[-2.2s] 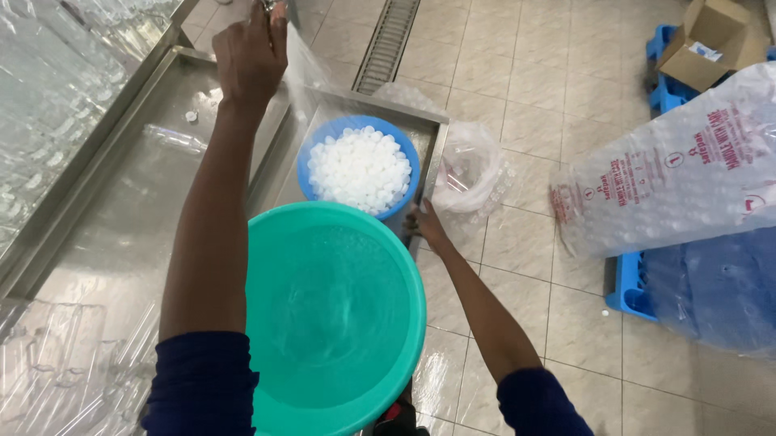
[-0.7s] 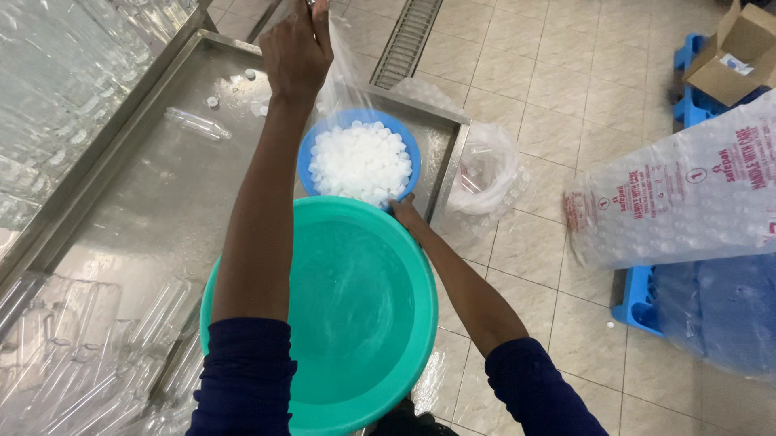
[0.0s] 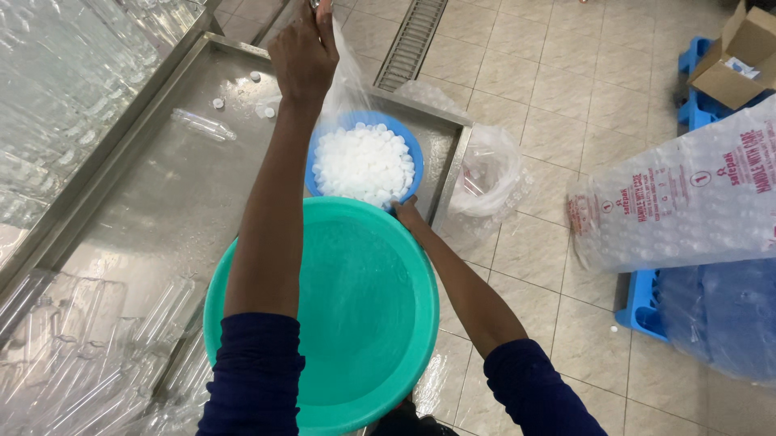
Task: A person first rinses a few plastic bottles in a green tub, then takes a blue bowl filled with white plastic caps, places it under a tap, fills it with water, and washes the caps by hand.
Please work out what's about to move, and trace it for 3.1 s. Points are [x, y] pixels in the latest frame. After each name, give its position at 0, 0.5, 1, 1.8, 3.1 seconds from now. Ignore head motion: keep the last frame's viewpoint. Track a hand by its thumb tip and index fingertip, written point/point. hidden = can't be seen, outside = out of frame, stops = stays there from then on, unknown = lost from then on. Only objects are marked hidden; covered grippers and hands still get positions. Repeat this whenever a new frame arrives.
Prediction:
left hand: outside outside outside outside/[326, 11] outside/[328, 31]
right hand: [388, 198]/[415, 192] [387, 198]/[413, 192] [388, 197]/[411, 192] [383, 195]/[406, 190] [377, 194]/[401, 186]

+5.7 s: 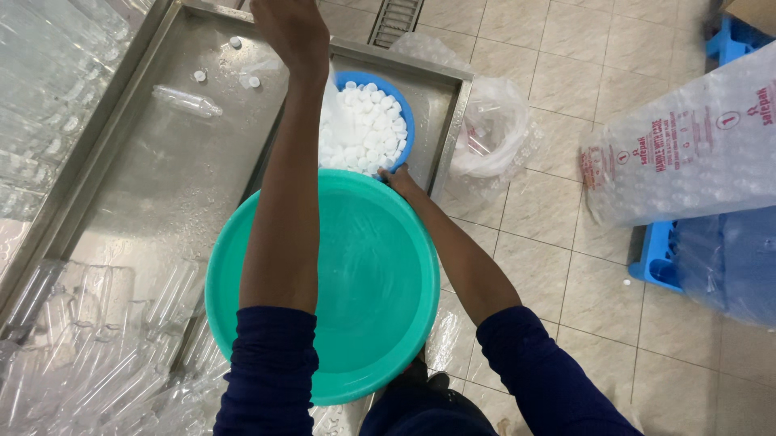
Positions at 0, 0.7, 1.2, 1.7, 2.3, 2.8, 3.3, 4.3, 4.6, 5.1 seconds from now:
pile of white plastic caps: [360, 128] [362, 127] [349, 125] [362, 117] [362, 114] [347, 125] [346, 116] [349, 117] [353, 125] [356, 115]
left hand: outside outside/[291, 6] unknown
right hand: [373, 169]/[399, 159] [374, 167]/[397, 160] [372, 167]/[394, 153] [378, 162]/[392, 138] [421, 114]/[415, 113] [333, 114]/[333, 95] [322, 105]/[325, 108] [334, 128]/[303, 109] [317, 124]/[304, 119] [332, 114]/[322, 122]

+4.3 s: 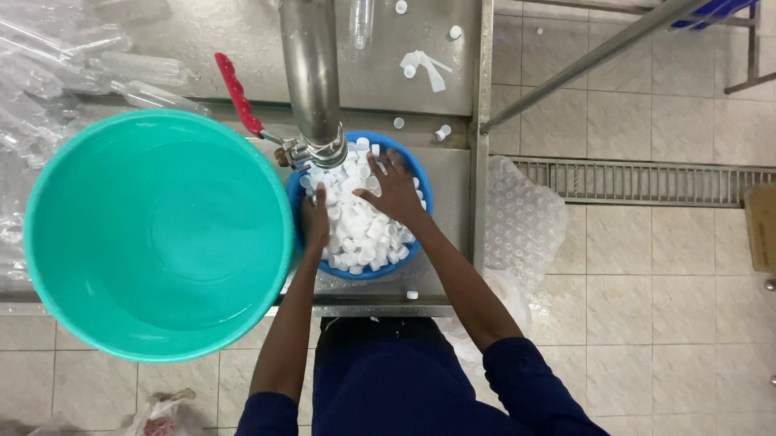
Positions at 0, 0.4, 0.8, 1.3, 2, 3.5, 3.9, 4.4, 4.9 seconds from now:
left hand: [322, 183]/[314, 187] [325, 166]/[331, 180] [349, 200]/[339, 192] [323, 167]/[325, 173] [348, 212]/[328, 192] [353, 243]/[326, 223] [317, 186]/[314, 194] [323, 182]/[336, 186] [338, 206]/[320, 190]
right hand: [352, 196]/[365, 154] [351, 176]/[371, 152] [363, 191]/[364, 176] [344, 169]/[347, 150] [356, 203]/[352, 167] [374, 219]/[374, 183] [372, 177]/[385, 164] [369, 171]/[378, 166] [369, 171]/[375, 165]

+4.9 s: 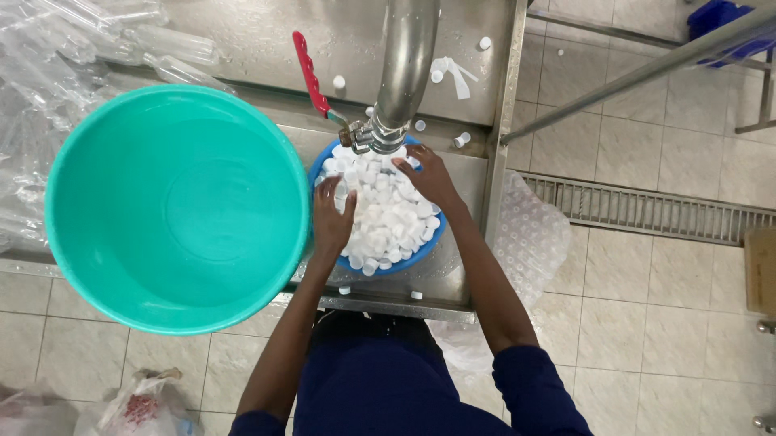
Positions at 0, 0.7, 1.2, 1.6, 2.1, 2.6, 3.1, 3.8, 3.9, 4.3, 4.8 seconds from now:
white plastic cap: [416, 294] [416, 294] [416, 294] [416, 294] [404, 291] [393, 288] hidden hidden hidden hidden hidden
white plastic cap: [344, 289] [344, 289] [344, 289] [341, 284] [363, 286] hidden hidden hidden hidden hidden hidden
white plastic cap: [339, 82] [339, 82] [339, 82] [339, 82] [339, 82] [339, 82] [339, 82] [339, 82] [339, 82] [339, 82] [345, 45]
white plastic cap: hidden hidden [418, 123] [418, 123] [418, 123] [418, 123] [418, 123] [418, 123] [458, 130] [458, 136] [443, 142]
white plastic cap: [466, 137] [466, 137] [466, 137] [466, 137] [466, 137] [466, 137] [466, 137] [443, 134] [452, 133] [453, 141] [433, 132]
left hand: [357, 195]/[341, 178] [364, 143]/[355, 153] [367, 210]/[351, 189] [354, 281]/[357, 277] [374, 285]/[372, 273] [387, 292]/[390, 288] [372, 166]/[376, 152] [327, 115]/[309, 104] [333, 106]/[313, 102] [332, 44]/[321, 39] [354, 49]/[343, 37]
right hand: [392, 164]/[397, 158] [375, 148]/[379, 149] [385, 203]/[377, 186] [436, 251]/[429, 245] [392, 289]/[385, 276] [374, 296]/[379, 285] [410, 204]/[404, 193] [439, 129]/[438, 126] [459, 132]/[454, 131] [466, 138]/[467, 130] [443, 127]/[433, 121]

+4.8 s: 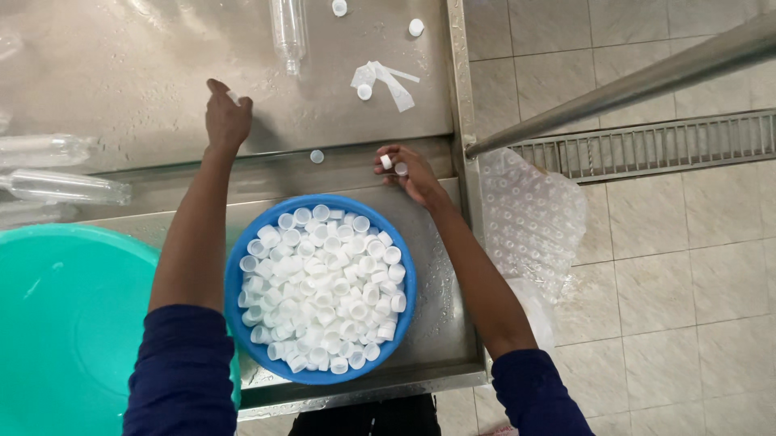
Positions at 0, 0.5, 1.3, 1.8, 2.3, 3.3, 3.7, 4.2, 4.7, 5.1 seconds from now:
white plastic cap: [233, 98] [325, 290] hidden hidden hidden hidden hidden hidden hidden hidden
white plastic cap: [364, 92] [364, 92] [356, 149] [351, 190] hidden hidden hidden hidden hidden hidden
left hand: [248, 96]/[229, 86] [331, 297]/[343, 290] [375, 98]/[379, 73] [351, 198]/[354, 181] [314, 248]/[304, 231] [328, 297]/[326, 261] [347, 290]/[314, 238] [327, 256]/[309, 224] [306, 259]/[273, 239] [326, 255]/[301, 228]
right hand: [392, 160]/[378, 154] [328, 175]/[322, 169] [411, 167]/[409, 154] [402, 85]/[423, 59] [332, 263]/[340, 232] [339, 289]/[322, 259] [323, 279]/[321, 233] [323, 251]/[311, 239] [310, 252]/[314, 220] [302, 236]/[315, 218]

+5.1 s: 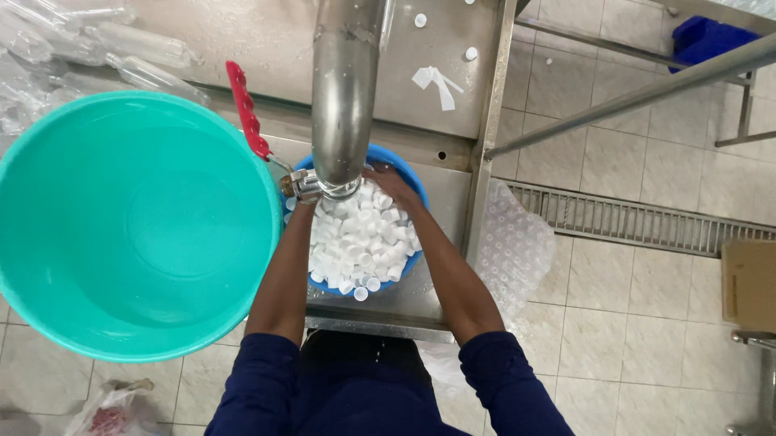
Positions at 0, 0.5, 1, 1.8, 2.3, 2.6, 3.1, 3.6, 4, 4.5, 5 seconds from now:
pile of white plastic caps: [358, 233] [349, 230] [349, 222] [350, 224] [359, 226] [359, 222] [362, 217] stops
left hand: [362, 204]/[347, 179] [362, 297]/[357, 231] [360, 285]/[358, 230] [295, 272]/[302, 268] [306, 282]/[316, 272] [302, 276]/[310, 265] [304, 271]/[312, 262] [307, 266]/[316, 257] [310, 265]/[316, 256] [307, 256]/[310, 249] [305, 247]/[321, 249]
right hand: [354, 179]/[360, 174] [360, 288]/[357, 233] [353, 285]/[349, 232] [380, 161]/[372, 148] [380, 166]/[369, 142] [382, 159]/[366, 143] [375, 166]/[358, 146] [377, 163]/[359, 145] [373, 165]/[360, 151] [362, 168]/[350, 145] [353, 179]/[339, 150]

